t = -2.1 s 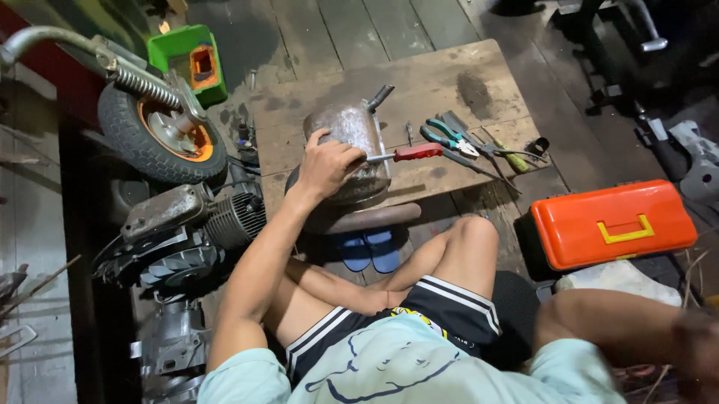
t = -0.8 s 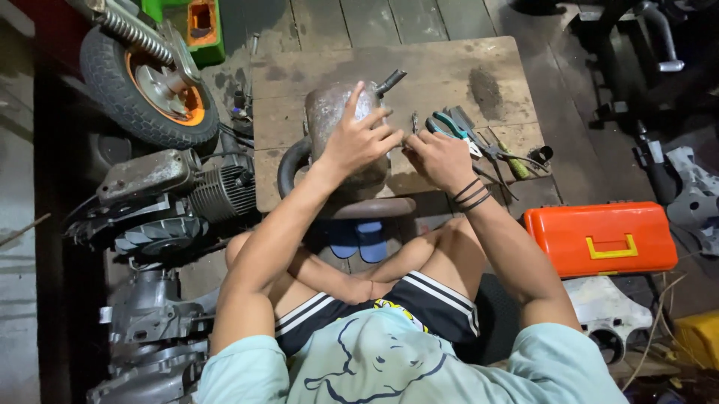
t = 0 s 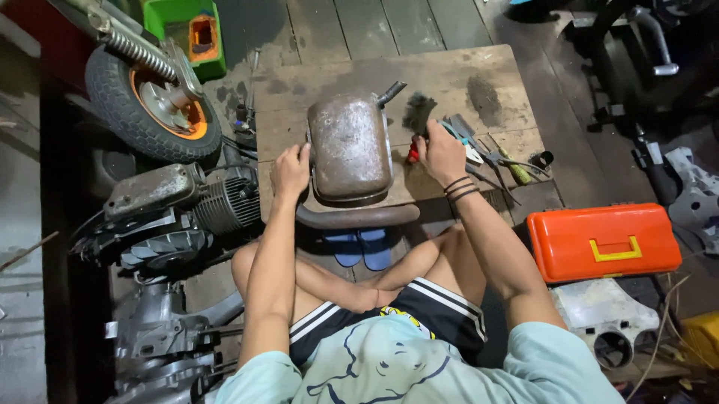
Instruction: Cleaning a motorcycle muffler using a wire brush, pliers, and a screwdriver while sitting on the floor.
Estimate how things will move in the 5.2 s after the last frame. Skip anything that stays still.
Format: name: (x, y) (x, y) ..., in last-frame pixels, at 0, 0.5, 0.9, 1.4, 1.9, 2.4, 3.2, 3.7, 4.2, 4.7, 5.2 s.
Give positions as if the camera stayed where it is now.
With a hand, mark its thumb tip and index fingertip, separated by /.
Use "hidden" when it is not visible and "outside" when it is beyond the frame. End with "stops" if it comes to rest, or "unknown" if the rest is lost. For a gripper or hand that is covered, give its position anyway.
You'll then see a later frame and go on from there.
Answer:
wire brush with red handle: (419, 128) (418, 131) (416, 193) (407, 151) (404, 149) (402, 144) (404, 163) (405, 162) (404, 158) (409, 165) (405, 156)
left hand: (308, 145)/(301, 150) (311, 145)/(302, 157) (314, 146)/(302, 158) (316, 148)/(303, 157) (314, 147)/(303, 159) (314, 145)/(303, 156) (312, 144)/(302, 156) (314, 144)/(304, 160) (315, 145)/(305, 159) (323, 150)/(303, 152) (323, 151)/(305, 155)
right hand: (418, 136)/(426, 132) (414, 148)/(421, 150) (418, 204)/(423, 182) (409, 172)/(408, 145) (412, 174)/(408, 145) (413, 166)/(406, 136) (413, 184)/(408, 155) (414, 185)/(409, 155) (413, 181)/(409, 153) (413, 186)/(410, 156) (410, 178)/(408, 148)

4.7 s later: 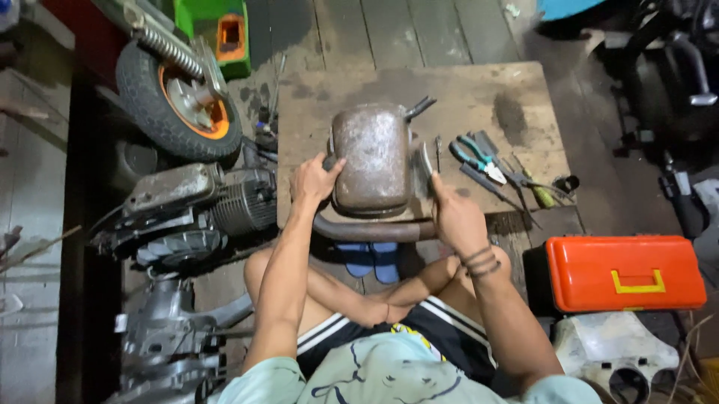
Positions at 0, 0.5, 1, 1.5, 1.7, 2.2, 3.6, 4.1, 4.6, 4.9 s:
wire brush with red handle: (431, 180) (428, 170) (427, 153) (423, 149) (427, 180) (428, 178) (426, 162) stops
right hand: (435, 201)/(433, 170) (432, 193)/(432, 162) (432, 182)/(429, 149) (432, 175)/(429, 143) (438, 202)/(433, 172) (435, 201)/(432, 170) (428, 188)/(429, 158) (426, 187)/(427, 154) (429, 188)/(428, 156) (431, 183)/(428, 150)

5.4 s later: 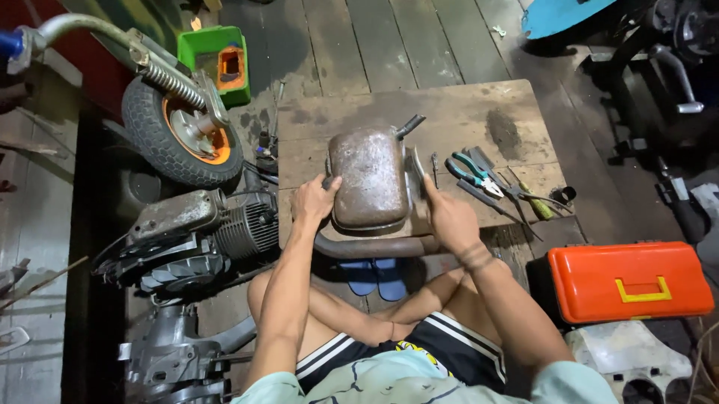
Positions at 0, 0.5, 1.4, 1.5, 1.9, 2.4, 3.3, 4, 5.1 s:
wire brush with red handle: (424, 183) (427, 196) (426, 205) (426, 205) (423, 189) (423, 183) (417, 162) (423, 183) (425, 190)
right hand: (431, 209)/(426, 178) (435, 219)/(428, 190) (434, 224)/(429, 195) (434, 227)/(430, 198) (434, 214)/(427, 184) (429, 204)/(426, 177) (426, 190)/(419, 159) (435, 210)/(426, 180) (435, 214)/(429, 182)

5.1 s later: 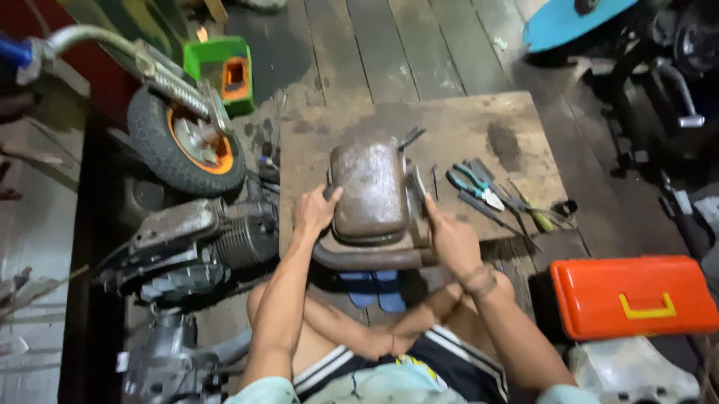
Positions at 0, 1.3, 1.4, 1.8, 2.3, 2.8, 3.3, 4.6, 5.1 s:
wire brush with red handle: (424, 201) (421, 188) (419, 174) (423, 193) (423, 201) (422, 213) (424, 216) (418, 195) (422, 197)
right hand: (434, 225)/(428, 193) (427, 212)/(424, 182) (421, 199)/(421, 169) (431, 217)/(426, 187) (432, 226)/(426, 196) (434, 236)/(427, 207) (437, 241)/(427, 210) (423, 220)/(420, 188) (428, 222)/(425, 194)

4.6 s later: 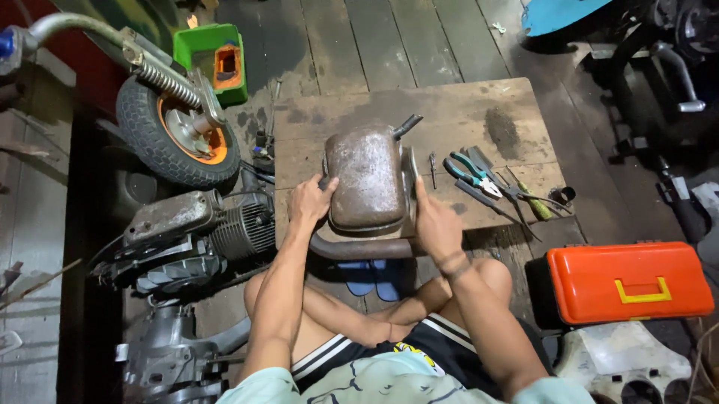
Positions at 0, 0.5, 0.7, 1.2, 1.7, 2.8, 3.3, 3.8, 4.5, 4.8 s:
wire brush with red handle: (416, 185) (420, 188) (424, 219) (423, 219) (420, 184) (419, 170) (419, 176) stops
right hand: (421, 211)/(418, 178) (426, 212)/(423, 184) (432, 244)/(428, 214) (433, 245)/(429, 214) (427, 209)/(422, 180) (420, 193)/(421, 167) (418, 196)/(421, 170) (419, 203)/(422, 177) (422, 200)/(424, 174) (423, 197)/(425, 172)

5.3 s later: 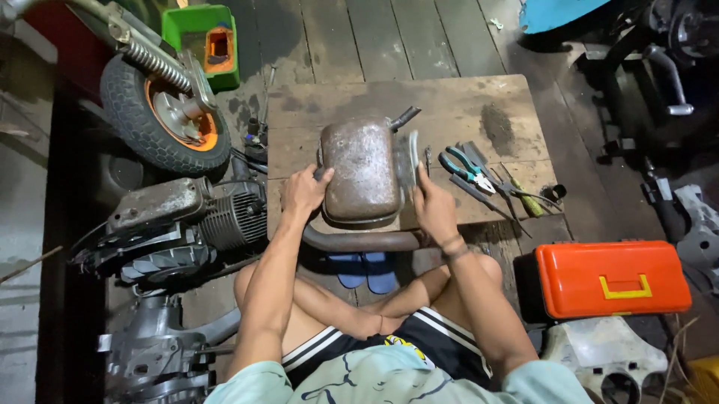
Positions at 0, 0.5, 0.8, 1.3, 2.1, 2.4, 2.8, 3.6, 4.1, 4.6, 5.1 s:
wire brush with red handle: (416, 172) (416, 176) (417, 188) (417, 180) (414, 169) (418, 185) (416, 173) stops
right hand: (417, 191)/(419, 166) (414, 196)/(418, 170) (418, 207)/(420, 180) (417, 199)/(419, 173) (415, 189)/(419, 164) (420, 206)/(423, 180) (419, 193)/(421, 168) (416, 181)/(420, 154) (416, 175)/(419, 153) (418, 172)/(418, 153) (415, 169)/(418, 152)

